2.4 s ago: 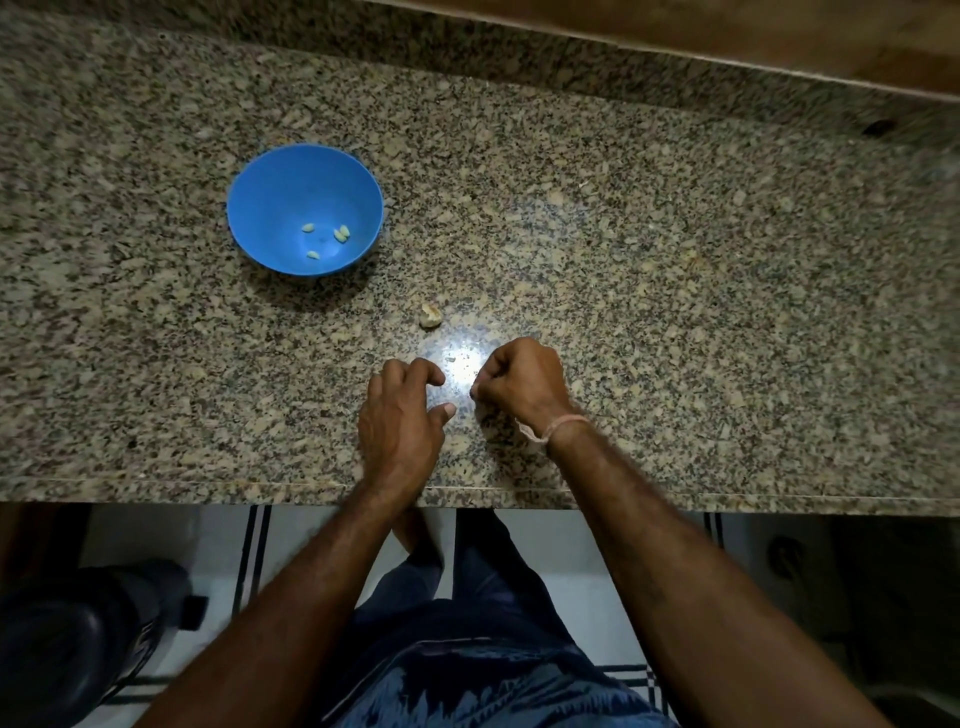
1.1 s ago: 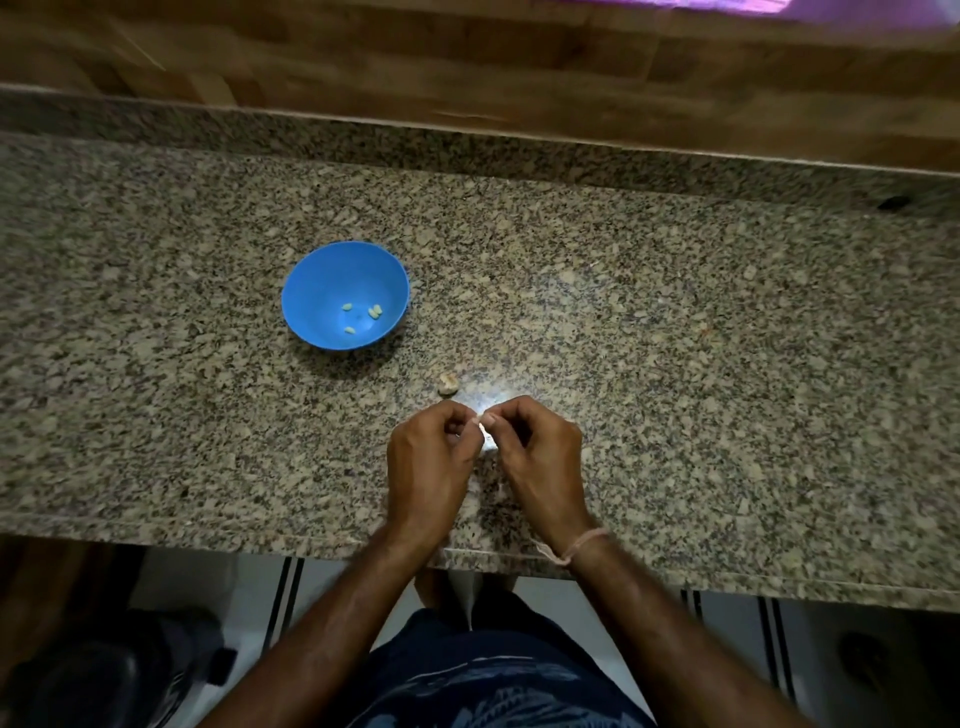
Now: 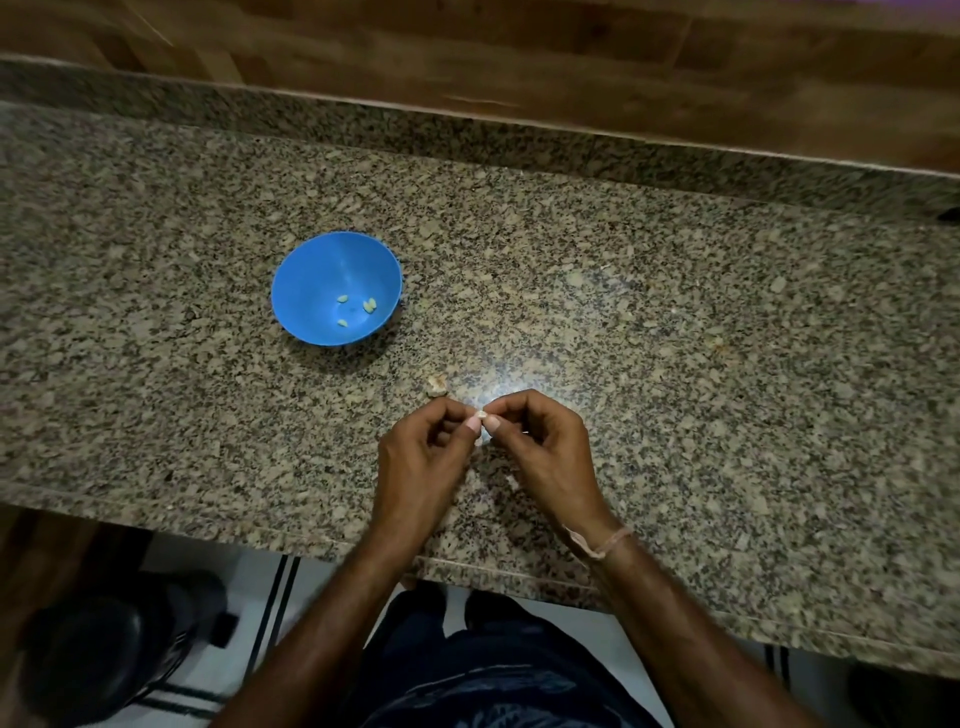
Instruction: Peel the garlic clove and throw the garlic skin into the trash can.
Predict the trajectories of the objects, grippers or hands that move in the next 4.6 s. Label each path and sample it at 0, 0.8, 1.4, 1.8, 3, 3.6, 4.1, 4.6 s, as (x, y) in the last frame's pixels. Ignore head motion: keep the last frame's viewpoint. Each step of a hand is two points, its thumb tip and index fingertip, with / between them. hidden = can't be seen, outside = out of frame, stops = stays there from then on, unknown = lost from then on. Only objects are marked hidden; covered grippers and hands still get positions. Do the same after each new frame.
small yellowish garlic clove: (480, 416) (486, 425) (480, 430) (483, 437) (491, 430) (486, 432) (478, 442) (473, 439)
left hand: (476, 417)/(477, 419) (480, 426)/(484, 424) (474, 415)/(484, 436) (476, 427)/(497, 434) (478, 418)/(492, 433) (479, 432)/(484, 425) (471, 443)/(478, 439) (471, 450)/(473, 440)
right hand: (487, 419)/(489, 413) (492, 434)/(491, 421) (485, 436)/(487, 427) (488, 443)/(491, 435) (501, 438)/(500, 429) (489, 440)/(495, 439) (476, 448)/(478, 448) (473, 444)/(473, 445)

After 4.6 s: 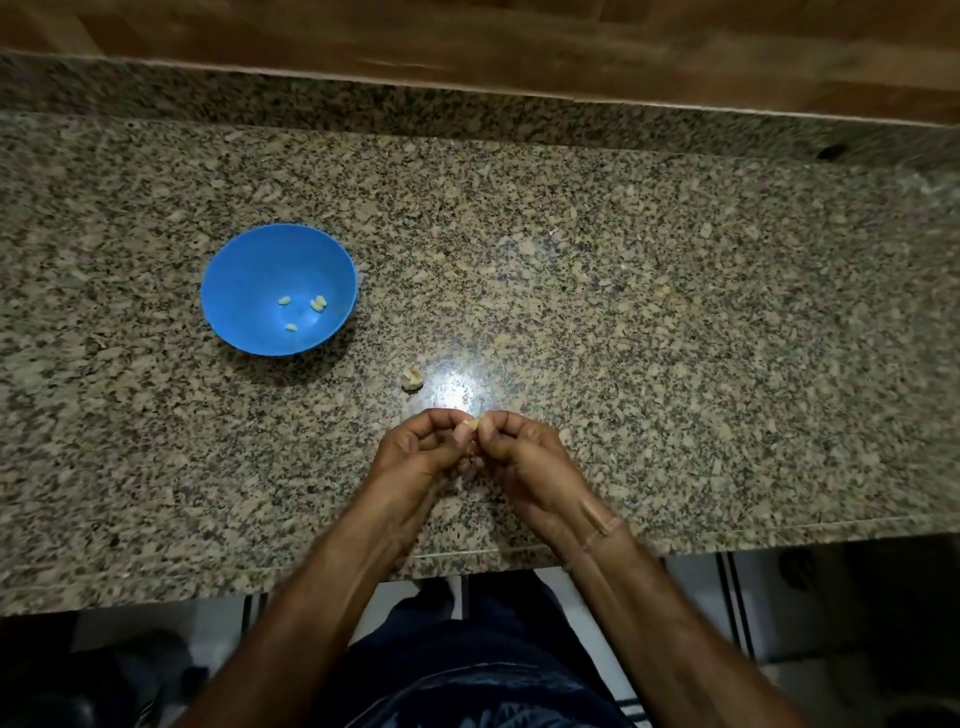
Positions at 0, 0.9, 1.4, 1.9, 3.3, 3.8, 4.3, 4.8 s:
small yellowish garlic clove: (473, 425) (476, 409) (482, 405) (483, 404) (483, 428) (445, 430) (408, 431) (408, 431)
papery garlic skin scraps: hidden hidden hidden hidden hidden hidden (498, 427) (471, 443)
left hand: (472, 436)/(473, 425) (471, 417)/(473, 417) (476, 417)/(480, 413) (474, 409)/(480, 416) (479, 422)/(477, 422) (421, 450)/(417, 427) (485, 423)/(486, 430) (448, 440)/(460, 442)
right hand: (472, 429)/(474, 431) (484, 411)/(479, 405) (491, 408)/(485, 401) (490, 406)/(482, 408) (484, 428)/(486, 431) (529, 456)/(528, 428) (522, 455)/(515, 428) (499, 401)/(484, 382)

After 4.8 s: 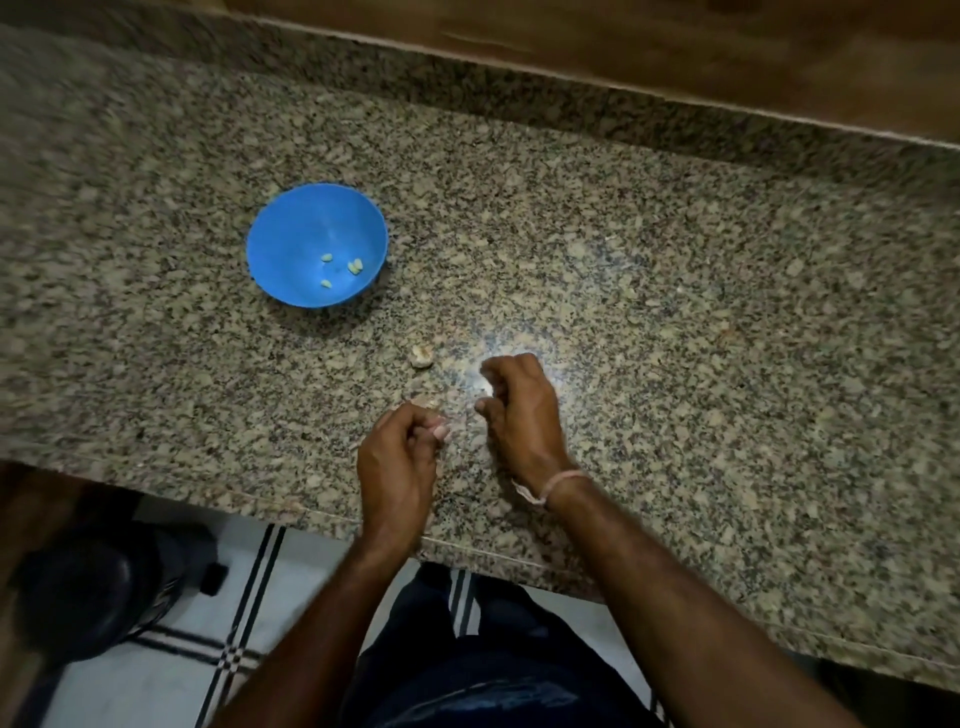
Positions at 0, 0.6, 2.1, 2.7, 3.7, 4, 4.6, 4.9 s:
papery garlic skin scraps: (441, 432) (442, 434) outside hidden hidden hidden hidden hidden
left hand: (432, 424)/(440, 430) (441, 427)/(440, 429) outside outside/(6, 670) outside outside (167, 559)/(159, 512) (342, 476)/(333, 443)
right hand: (498, 399)/(487, 376) (478, 384)/(473, 390) outside (18, 636)/(4, 642) outside outside (223, 534)/(236, 501) (388, 466)/(400, 434)

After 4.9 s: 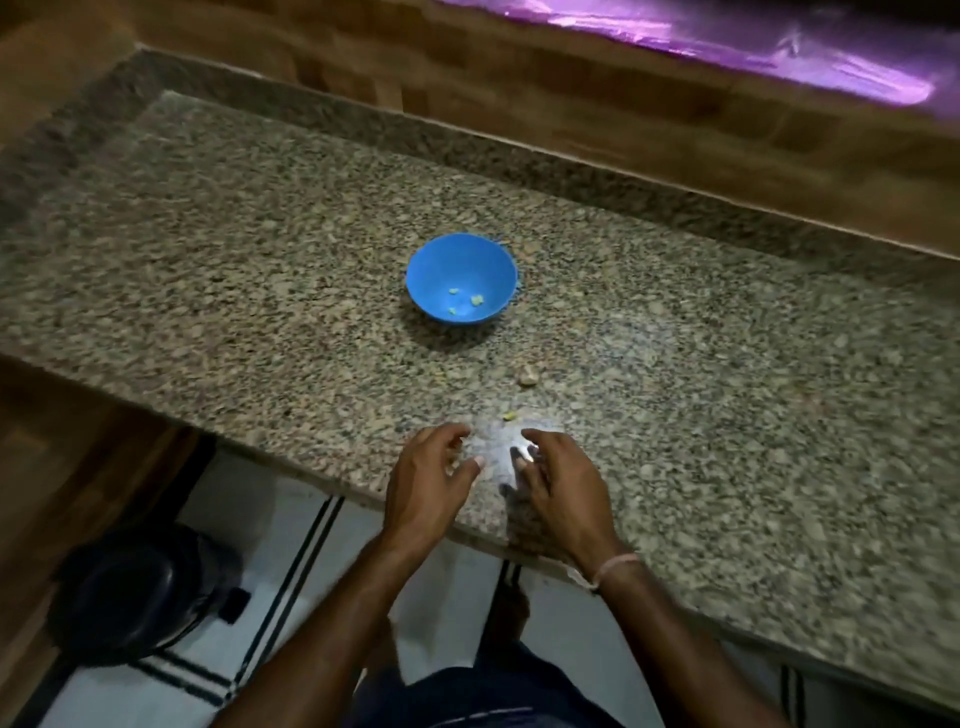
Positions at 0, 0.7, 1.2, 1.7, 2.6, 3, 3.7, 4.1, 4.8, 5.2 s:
partial garlic bulb: (528, 375) (528, 375) (528, 375) (549, 383) (583, 390) (583, 406) (568, 420) (528, 388) stops
pale garlic clove: hidden hidden hidden hidden hidden hidden (584, 416) (566, 445) stops
left hand: (480, 457)/(470, 430) (497, 365)/(503, 362) (515, 334)/(516, 319) (548, 385)/(555, 373) (593, 389)/(594, 376) (586, 409)/(592, 394) (578, 418)/(583, 402) (529, 414)/(529, 369) (538, 450)/(538, 431) (563, 437)/(565, 435)
right hand: (517, 454)/(522, 433) (539, 418)/(553, 381) (538, 412)/(555, 362) (563, 390)/(563, 368) (597, 392)/(595, 380) (596, 398)/(589, 395) (590, 419)/(588, 419) (563, 449)/(568, 448) (566, 449)/(561, 449) (569, 432)/(562, 455)

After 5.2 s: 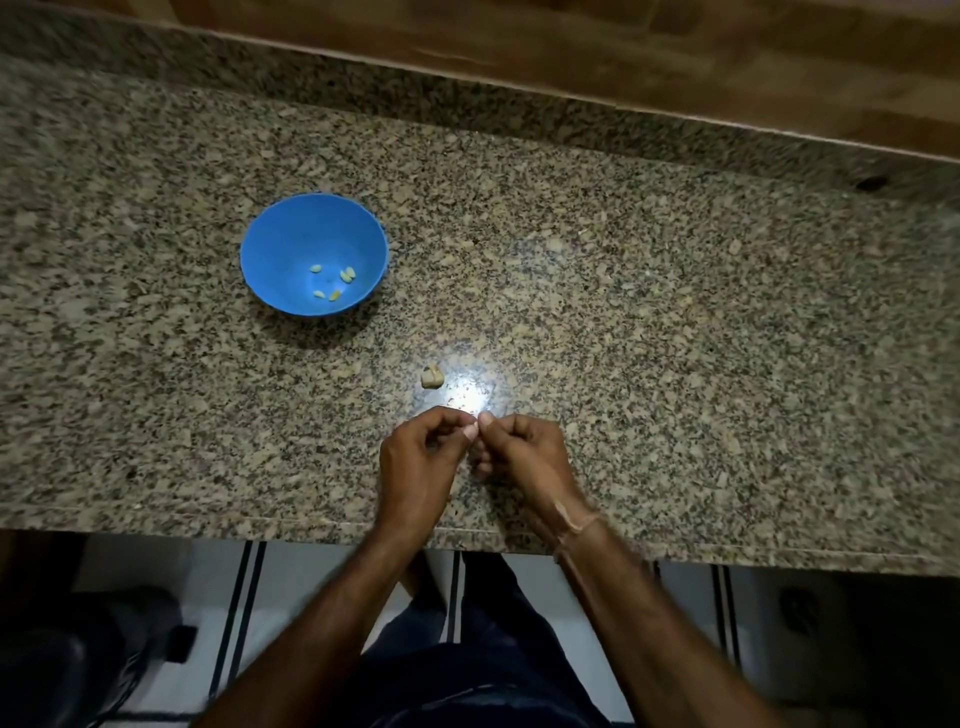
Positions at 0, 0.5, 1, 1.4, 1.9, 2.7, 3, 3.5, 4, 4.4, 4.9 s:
pale garlic clove: (477, 425) (475, 423) (470, 419) (472, 419) (474, 413) (476, 403) (474, 402) (465, 408) (466, 412) (468, 416) (472, 408)
left hand: (471, 427)/(474, 424) (465, 416)/(463, 434) (462, 413)/(467, 438) (465, 409)/(474, 431) (471, 419)/(479, 441) (474, 397)/(473, 422) (467, 392)/(478, 419) (458, 392)/(458, 423) (463, 399)/(456, 435) (459, 402)/(467, 431) (466, 407)/(470, 400)
right hand: (477, 417)/(475, 443) (482, 408)/(488, 445) (475, 408)/(477, 442) (477, 413)/(472, 444) (484, 411)/(487, 438) (478, 394)/(474, 425) (477, 396)/(478, 428) (471, 405)/(474, 426) (472, 406)/(472, 414) (470, 416)/(469, 412) (478, 405)/(480, 408)

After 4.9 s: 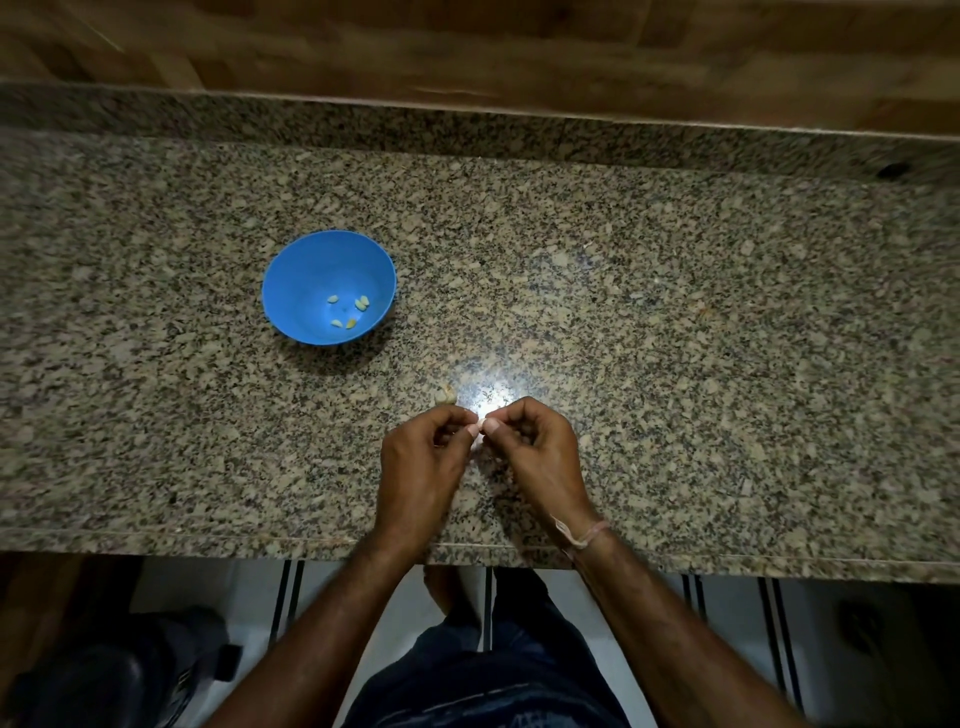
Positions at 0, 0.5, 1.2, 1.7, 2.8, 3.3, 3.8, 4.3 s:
pale garlic clove: (480, 425) (484, 439) (471, 451) (478, 438) (496, 417) (503, 412) (494, 415) (490, 421)
left hand: (474, 424)/(477, 417) (477, 440)/(482, 432) (465, 448)/(466, 450) (467, 434)/(465, 449) (493, 415)/(498, 418) (491, 408)/(501, 427) (490, 416)/(496, 426) (483, 420)/(486, 427)
right hand: (487, 422)/(489, 425) (489, 436)/(496, 441) (479, 447)/(481, 450) (484, 446)/(484, 440) (500, 421)/(495, 411) (509, 414)/(507, 407) (503, 416)/(503, 411) (497, 423)/(500, 422)

